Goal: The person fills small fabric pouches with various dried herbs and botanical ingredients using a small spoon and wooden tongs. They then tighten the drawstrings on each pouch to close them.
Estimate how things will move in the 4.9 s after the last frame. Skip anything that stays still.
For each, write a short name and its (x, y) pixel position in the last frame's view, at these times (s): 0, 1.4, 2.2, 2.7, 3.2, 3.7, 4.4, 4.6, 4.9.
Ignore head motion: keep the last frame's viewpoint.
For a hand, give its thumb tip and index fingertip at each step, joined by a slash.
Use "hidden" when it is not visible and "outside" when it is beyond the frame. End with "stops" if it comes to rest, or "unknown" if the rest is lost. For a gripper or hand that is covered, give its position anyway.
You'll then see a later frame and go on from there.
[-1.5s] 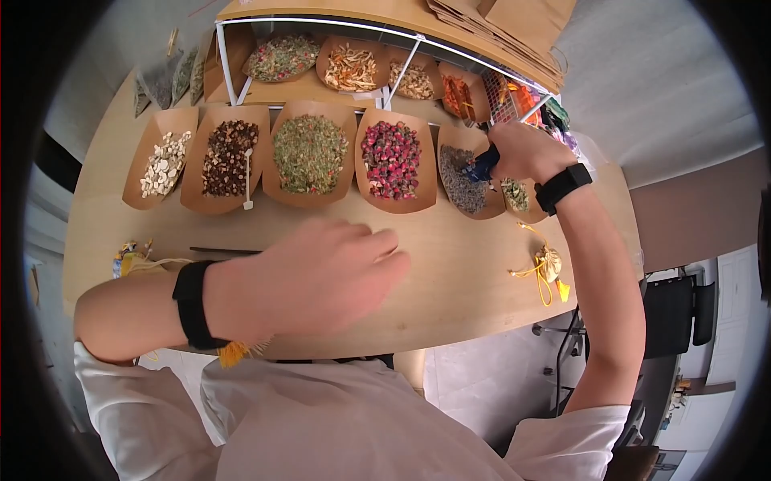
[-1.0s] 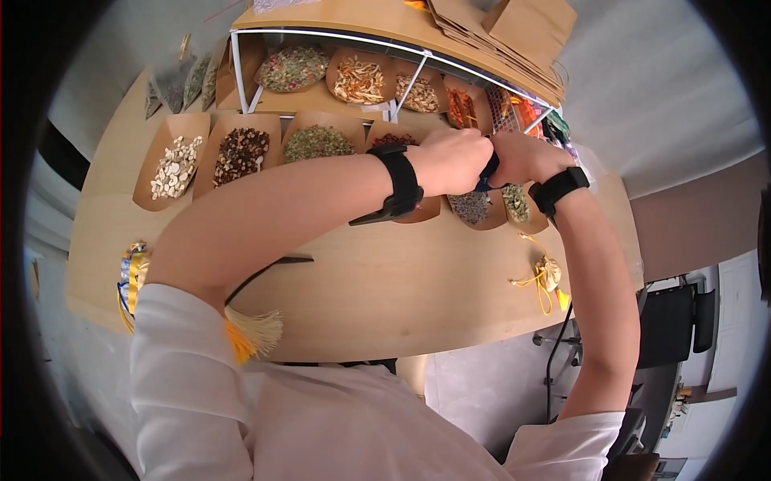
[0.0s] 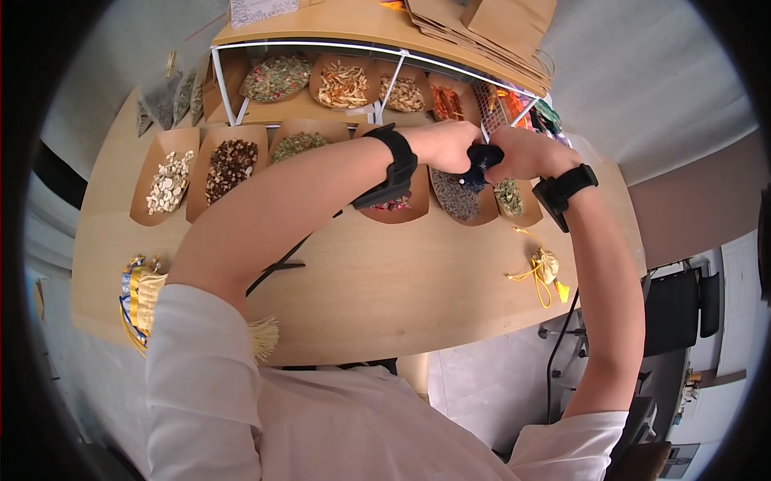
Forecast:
left hand: (463, 167)/(469, 152) (477, 153)/(474, 144) (464, 144)/(474, 144) (476, 138)/(467, 135) (471, 131)/(474, 133) (476, 128)/(480, 126) (468, 134)/(467, 133) (467, 137)/(468, 136) (477, 133)/(475, 130)
right hand: (494, 182)/(491, 159) (497, 172)/(503, 158) (497, 160)/(496, 149) (494, 156)/(496, 143) (492, 153)/(495, 139) (495, 155)/(501, 146) (495, 161)/(498, 145) (491, 158)/(494, 139) (485, 156)/(492, 141)

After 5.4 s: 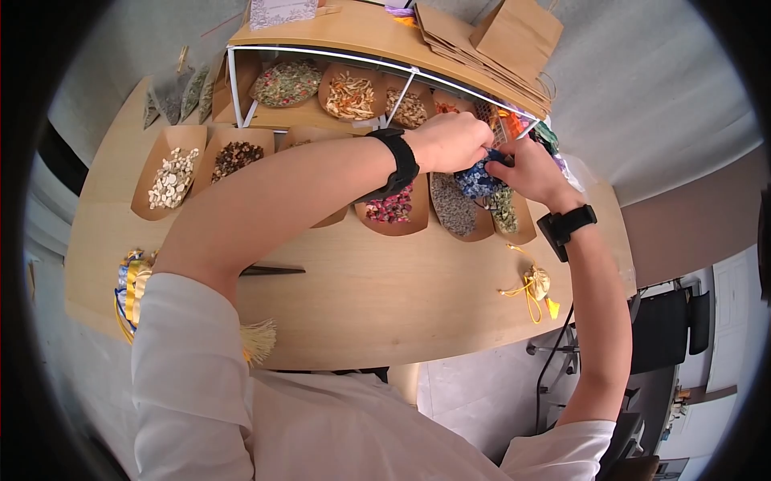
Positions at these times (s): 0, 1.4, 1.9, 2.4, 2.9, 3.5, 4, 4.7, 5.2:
dark blue floral pouch: (479, 176) (519, 148) (526, 152) (499, 167) (496, 163) (524, 157) (526, 154) (518, 162) (516, 273)
left hand: (481, 153)/(479, 151) (490, 178)/(503, 163) (514, 145)/(505, 149) (500, 139)/(484, 141) (500, 134)/(483, 133) (521, 130)/(504, 131) (527, 126)/(511, 126) (521, 133)/(500, 136) (502, 266)/(500, 256)
right hand: (488, 169)/(497, 164) (540, 134)/(536, 137) (535, 151)/(524, 151) (506, 167)/(501, 160) (525, 174)/(518, 161) (552, 157)/(549, 163) (506, 196)/(515, 180) (483, 193)/(502, 166) (470, 265)/(518, 202)

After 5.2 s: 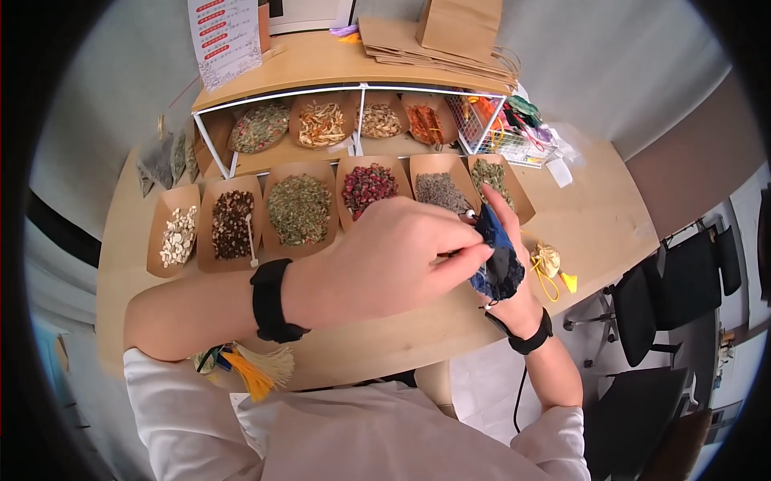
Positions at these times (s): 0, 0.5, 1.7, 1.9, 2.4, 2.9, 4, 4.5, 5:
dark blue floral pouch: (498, 259) (500, 276) (187, 356) (194, 348) stops
gold patterned pouch: (547, 260) (547, 260) (547, 260) (547, 260) (547, 260) (565, 257) (571, 256) (538, 258) (524, 263)
paper tray of gray-green leaves: (493, 182) (493, 182) (493, 182) (493, 182) (493, 182) (501, 190) (462, 291) (393, 309) (386, 310)
left hand: (473, 256)/(470, 246) (455, 300)/(482, 261) (187, 347)/(174, 337) (182, 349)/(157, 317) (323, 322)/(325, 317) (520, 275)/(517, 243) (392, 372)/(411, 329) (310, 376)/(317, 347) (258, 325)/(260, 300)
right hand: (453, 259)/(487, 187) (448, 281)/(466, 215) (299, 335)/(296, 338) (373, 280)/(366, 270) (533, 243)/(544, 221) (554, 261)/(565, 246) (564, 254)/(574, 248) (531, 256)/(540, 253) (491, 214)/(502, 198)

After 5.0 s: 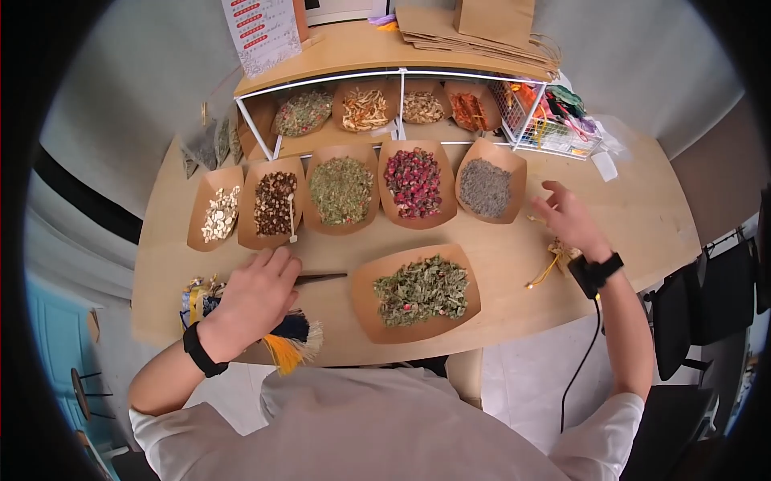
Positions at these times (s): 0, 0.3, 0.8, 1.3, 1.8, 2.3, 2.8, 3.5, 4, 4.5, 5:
gold patterned pouch: (563, 254) (563, 254) (563, 254) (563, 254) (563, 254) (564, 253) (535, 338) (465, 402) (460, 409) (458, 411) (459, 389)
dark wooden tongs: (307, 278) (307, 279) (306, 275) (410, 231) (568, 211) (561, 246) (557, 350) (523, 443) (466, 460) (462, 442) (512, 434)
left hand: (291, 299)/(294, 274) (285, 295)/(287, 279) (279, 284)/(279, 280) (351, 247)/(359, 231) (403, 347)/(399, 337) (383, 356)/(375, 345) (475, 389)/(476, 358) (428, 413)/(421, 408) (425, 421)/(417, 418) (426, 414)/(418, 412) (409, 396)/(408, 393)
right hand: (532, 203)/(544, 188) (514, 202)/(519, 176) (509, 187)/(511, 166) (470, 224)/(461, 161) (563, 232)/(565, 221) (561, 267)/(570, 244) (505, 355)/(527, 308) (487, 411)/(517, 393) (477, 431)/(485, 424) (477, 426)/(479, 417) (490, 411)/(500, 398)

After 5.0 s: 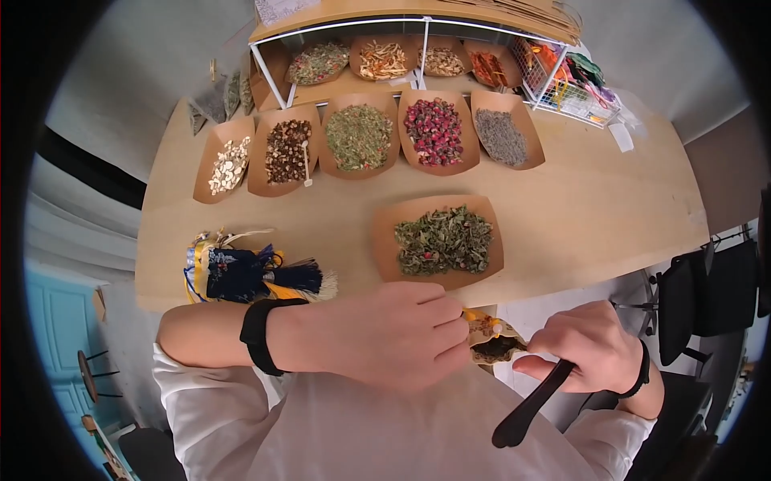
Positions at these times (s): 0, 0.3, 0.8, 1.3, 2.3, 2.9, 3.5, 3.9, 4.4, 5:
gold patterned pouch: (492, 339) (490, 336) (503, 348) (493, 338) (454, 326) (403, 281) (406, 274) (409, 249) (403, 237) (402, 233)
dark wooden tongs: (542, 392) (522, 387) (523, 397) (513, 395) (512, 377) (496, 285) (436, 267) (431, 243) (435, 227) (471, 239)
left hand: (434, 348)/(434, 344) (434, 341)/(441, 335) (456, 354)/(470, 352) (452, 365)/(447, 368) (431, 368)/(491, 275) (378, 325)/(424, 245) (376, 316)/(428, 246) (389, 291)/(430, 232) (396, 278)/(421, 221) (398, 265)/(411, 207)
right hand: (519, 367)/(531, 351) (520, 356)/(520, 347) (521, 360)/(523, 352) (513, 360)/(515, 340) (504, 332)/(491, 305) (517, 311)/(521, 262) (486, 292)/(463, 237) (479, 266)/(459, 219) (479, 252)/(472, 235) (506, 258)/(498, 236)

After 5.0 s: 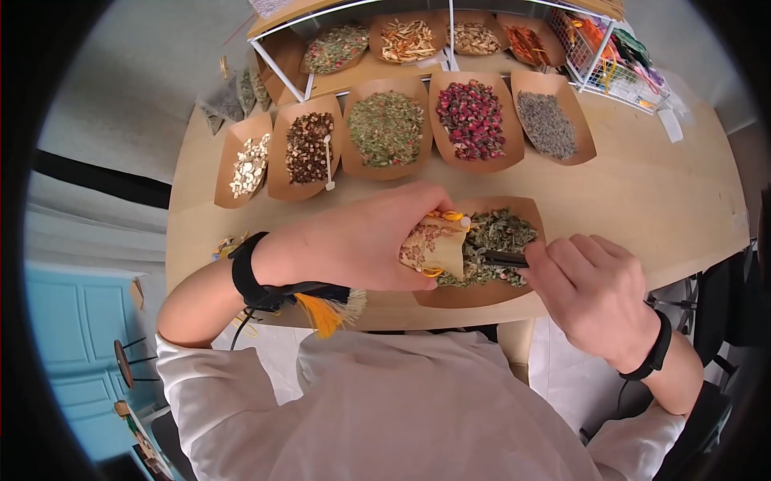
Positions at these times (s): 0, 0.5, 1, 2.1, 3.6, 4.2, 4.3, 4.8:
gold patterned pouch: (434, 245) (417, 239) (412, 237) (422, 251) (416, 238) (417, 232) (415, 229) (411, 223)
dark wooden tongs: (512, 259) (522, 263) (510, 253) (455, 242) (460, 241) (504, 251) (508, 253) (518, 259)
left hand: (428, 285)/(444, 216) (407, 274)/(422, 209) (407, 271)/(426, 206) (402, 285)/(450, 212) (415, 282)/(438, 211) (411, 263)/(430, 202) (409, 259)/(428, 199) (400, 252)/(421, 191)
right hand: (549, 282)/(543, 258) (542, 279)/(550, 265) (539, 275)/(545, 241) (506, 264)/(499, 242) (503, 260)/(508, 250) (540, 275)/(544, 263) (536, 271)/(548, 264) (541, 275)/(555, 264)

